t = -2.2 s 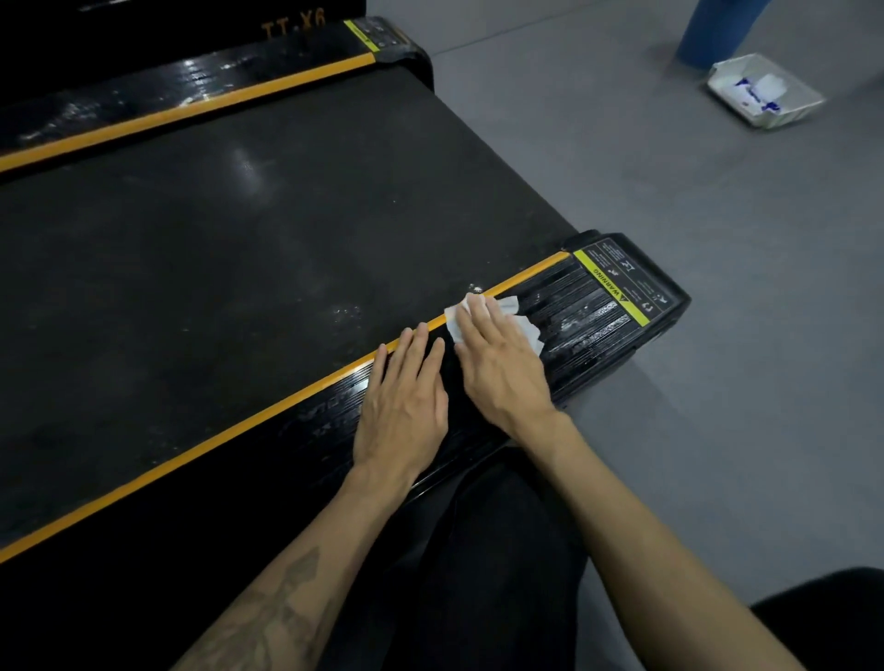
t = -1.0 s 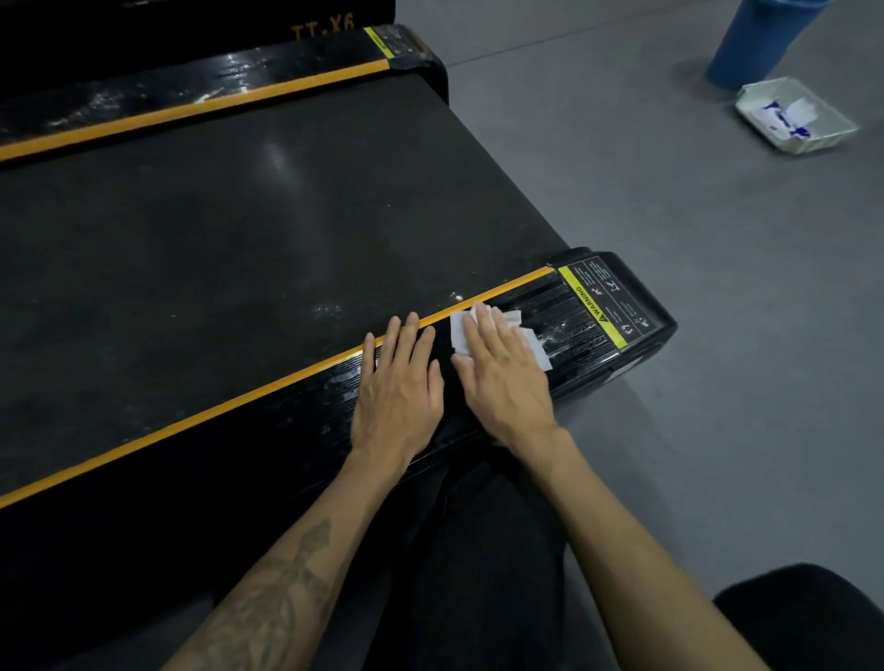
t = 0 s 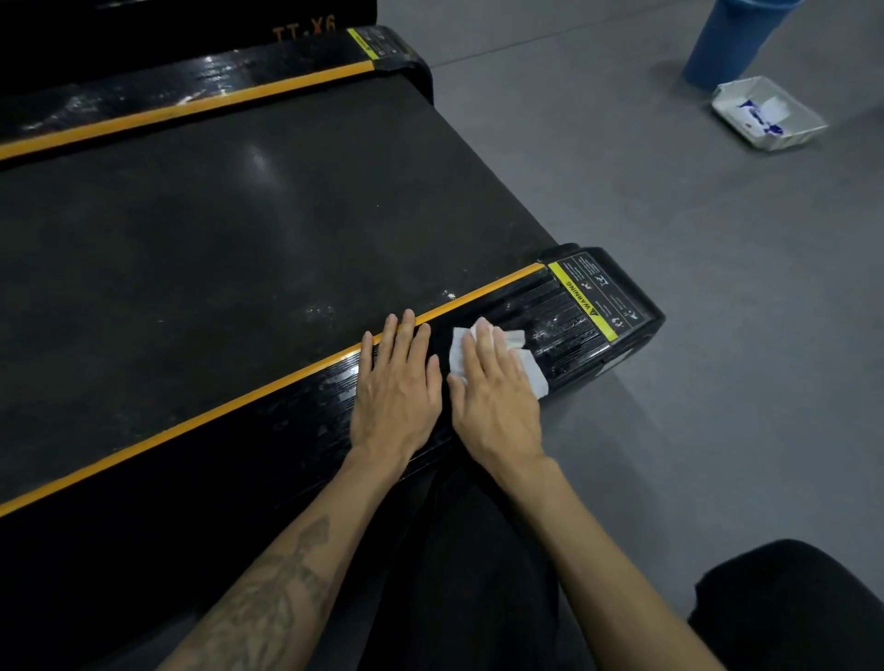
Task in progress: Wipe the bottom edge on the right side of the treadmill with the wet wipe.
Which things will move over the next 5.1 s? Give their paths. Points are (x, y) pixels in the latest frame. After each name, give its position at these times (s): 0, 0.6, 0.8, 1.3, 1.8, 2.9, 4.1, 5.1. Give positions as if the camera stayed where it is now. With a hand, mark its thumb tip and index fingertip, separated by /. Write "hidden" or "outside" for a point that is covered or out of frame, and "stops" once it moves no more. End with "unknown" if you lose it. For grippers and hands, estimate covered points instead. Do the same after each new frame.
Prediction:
white wet wipe: (496, 361) (518, 355) (501, 363) (521, 358) (511, 375) (525, 381) (547, 356) (536, 354)
left hand: (430, 358)/(417, 325) (429, 356)/(418, 323) (430, 357)/(419, 325) (434, 359)/(422, 326) (439, 363)/(433, 335) (458, 364)/(447, 350) (471, 355)/(464, 322) (471, 353)/(463, 322)
right hand: (458, 369)/(476, 328) (490, 362)/(502, 324) (472, 371)/(482, 327) (498, 366)/(514, 327) (488, 384)/(511, 345) (502, 384)/(526, 349) (520, 363)/(538, 322) (503, 361)/(527, 322)

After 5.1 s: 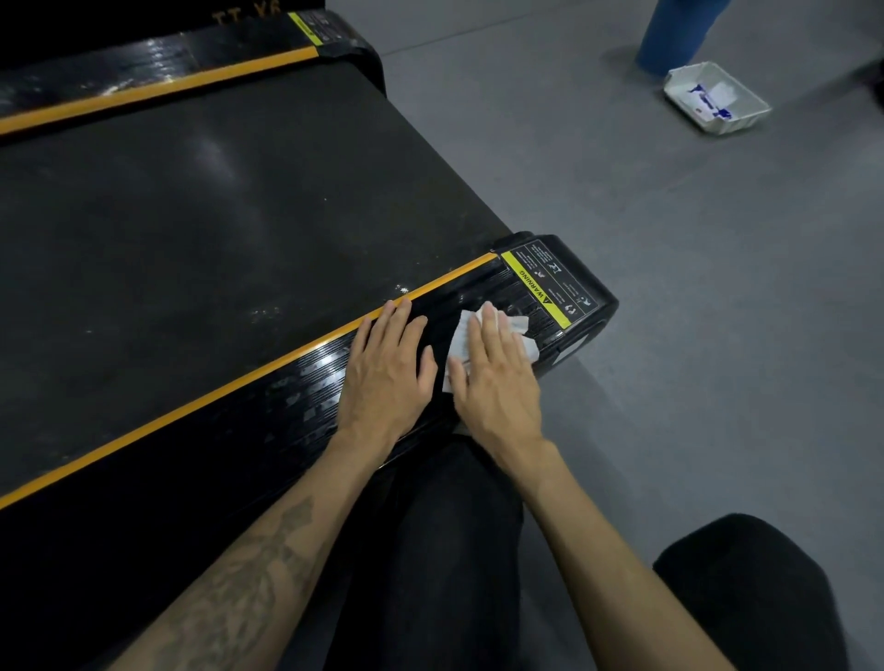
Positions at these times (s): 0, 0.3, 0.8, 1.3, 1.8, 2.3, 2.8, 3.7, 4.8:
white wet wipe: (490, 346) (493, 345) (486, 332) (495, 329) (476, 329) (475, 303) (489, 294) (471, 301) (491, 317)
right hand: (458, 355)/(481, 314) (458, 356)/(484, 318) (455, 332)/(469, 295) (466, 329)/(479, 294) (440, 333)/(450, 293) (446, 305)/(448, 268) (460, 292)/(469, 259) (436, 302)/(447, 270) (454, 317)/(476, 278)

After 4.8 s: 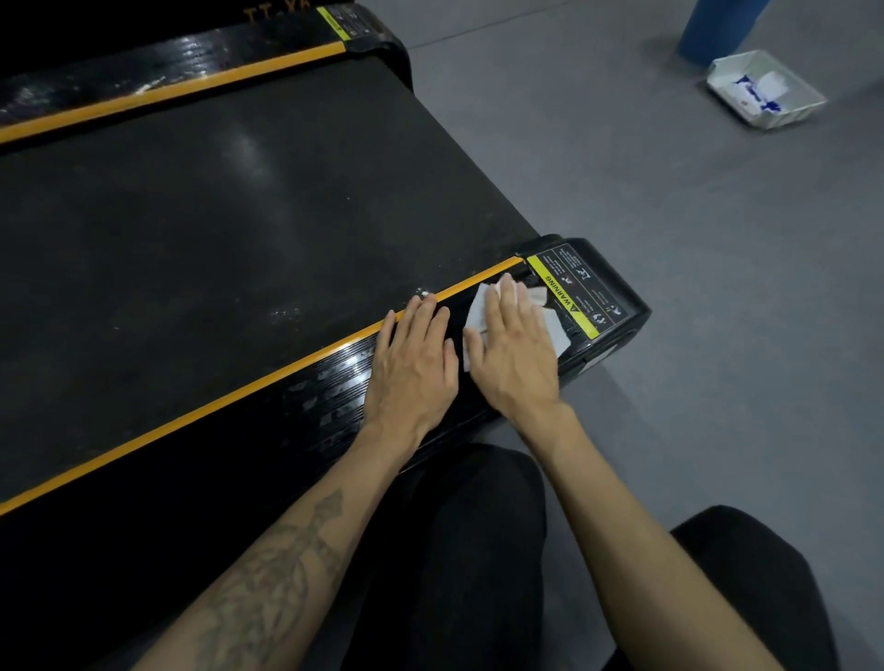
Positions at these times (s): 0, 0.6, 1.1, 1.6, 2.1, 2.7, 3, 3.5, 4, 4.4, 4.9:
white wet wipe: (514, 324) (537, 326) (523, 347) (540, 335) (564, 342) (576, 335) (571, 342) (584, 319) (583, 319) (576, 311) (558, 281)
left hand: (446, 339)/(437, 307) (454, 345)/(445, 310) (457, 348)/(450, 314) (461, 346)/(452, 314) (474, 352)/(466, 314) (504, 333)/(497, 298) (510, 326)/(500, 290) (505, 312)/(500, 297) (505, 309)/(494, 276) (503, 301)/(490, 273) (506, 296)/(490, 266)
right hand: (475, 323)/(500, 283) (502, 327)/(529, 290) (486, 349)/(518, 310) (510, 334)/(533, 299) (536, 340)/(565, 305) (545, 333)/(569, 295) (545, 342)/(566, 304) (558, 317)/(578, 280) (553, 325)/(572, 288) (543, 309)/(555, 274) (525, 273)/(533, 239)

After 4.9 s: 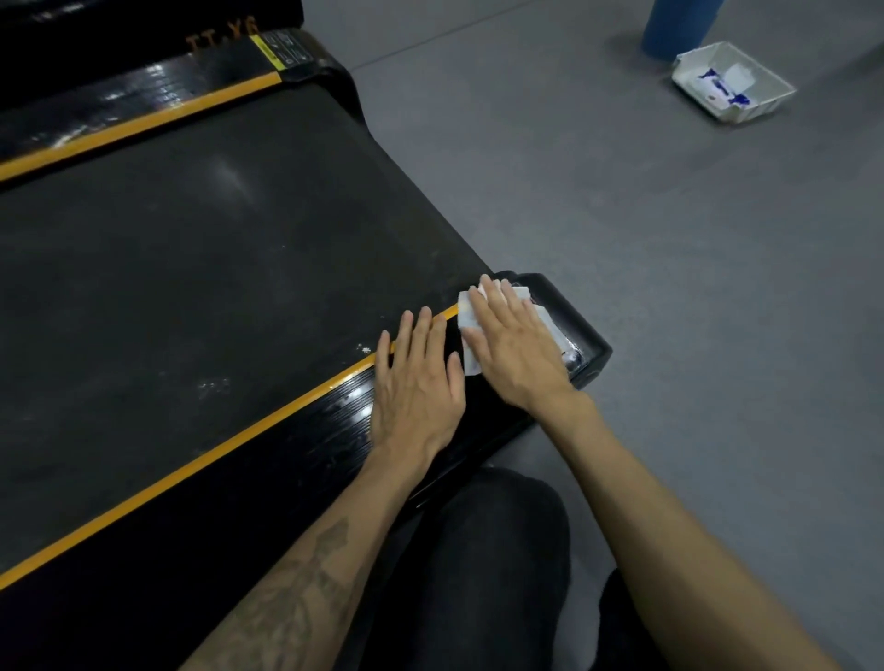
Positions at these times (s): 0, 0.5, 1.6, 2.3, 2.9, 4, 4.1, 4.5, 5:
white wet wipe: (508, 328) (521, 316) (511, 309) (516, 305) (537, 298) (563, 321) (565, 336) (555, 344) (561, 337)
left hand: (450, 353)/(434, 317) (451, 353)/(436, 317) (451, 352)/(436, 319) (451, 354)/(436, 320) (453, 352)/(438, 319) (470, 361)/(462, 328) stops
right hand: (471, 323)/(480, 283) (486, 311)/(482, 283) (478, 303)/(489, 271) (484, 302)/(492, 277) (509, 290)/(513, 274) (535, 316)/(552, 287) (527, 332)/(550, 304) (523, 344)/(542, 314) (535, 339)/(545, 304)

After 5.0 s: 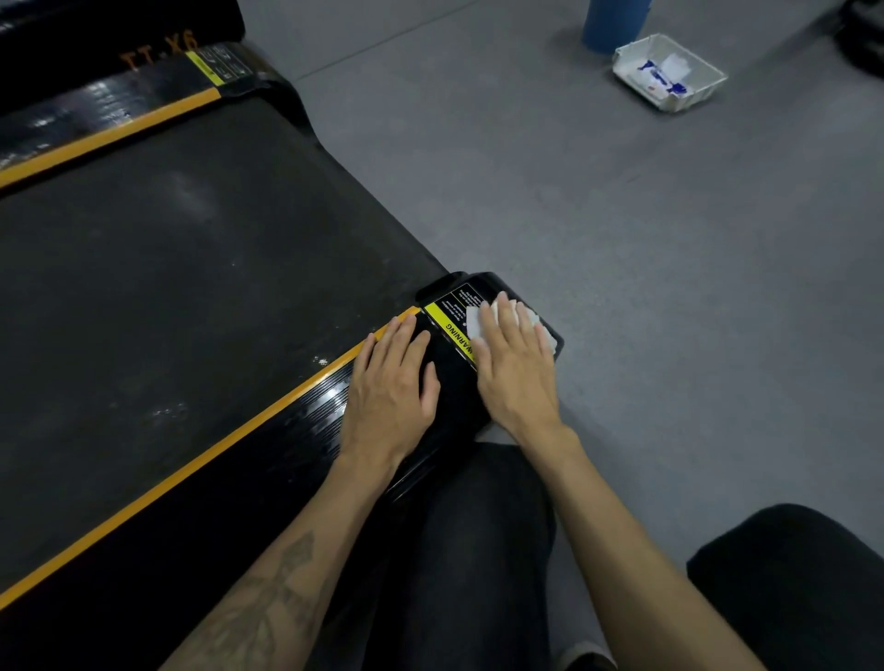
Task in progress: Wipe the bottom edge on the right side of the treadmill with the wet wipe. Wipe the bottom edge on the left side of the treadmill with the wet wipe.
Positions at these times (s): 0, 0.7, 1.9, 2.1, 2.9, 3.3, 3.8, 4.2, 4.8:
white wet wipe: (510, 332) (508, 326) (490, 292) (487, 293) (527, 340) (635, 286) outside hidden hidden
left hand: (426, 364)/(418, 332) (425, 364)/(419, 332) (424, 363)/(418, 333) (423, 362)/(420, 332) (462, 357)/(449, 326) (573, 292)/(546, 242) outside unknown
right hand: (484, 336)/(493, 301) (480, 333)/(488, 297) (449, 274)/(473, 274) (463, 287)/(463, 284) (516, 337)/(511, 315) (633, 277)/(613, 260) outside unknown

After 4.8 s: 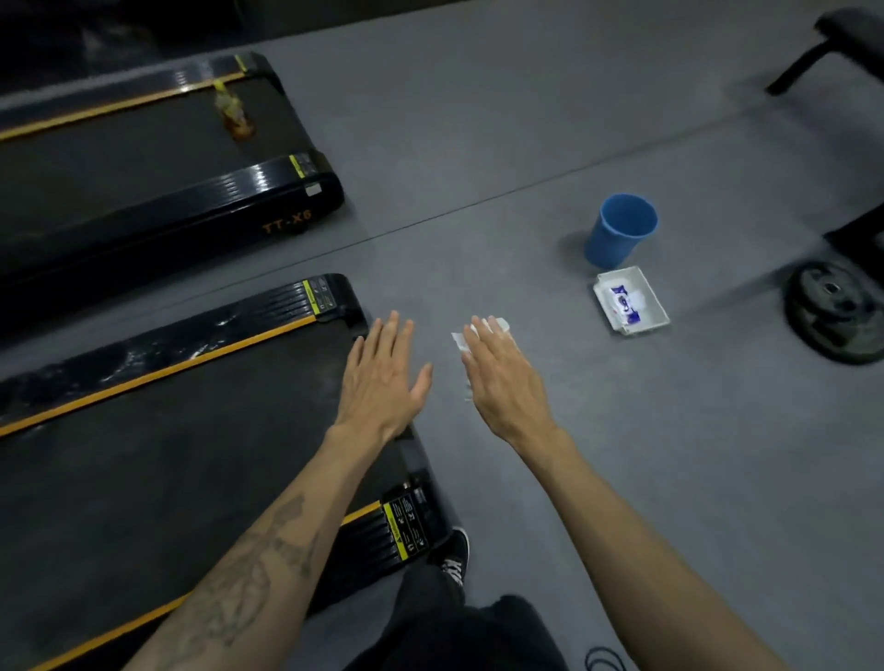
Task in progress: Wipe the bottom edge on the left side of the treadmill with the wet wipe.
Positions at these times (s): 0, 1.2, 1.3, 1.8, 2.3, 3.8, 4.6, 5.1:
white wet wipe: (481, 349) (357, 143) (333, 132) (245, 132) (234, 161) (304, 279) stops
left hand: (426, 362)/(404, 318) (341, 177)/(303, 172) (322, 169)/(285, 168) (254, 159)/(218, 173) (273, 182)/(258, 211) (320, 271)/(332, 284) (331, 269)/(340, 280) (343, 274)/(355, 282)
right hand: (474, 353)/(471, 331) (349, 141)/(341, 144) (327, 130)/(320, 135) (242, 129)/(232, 136) (234, 157)/(223, 176) (306, 274)/(312, 285) stops

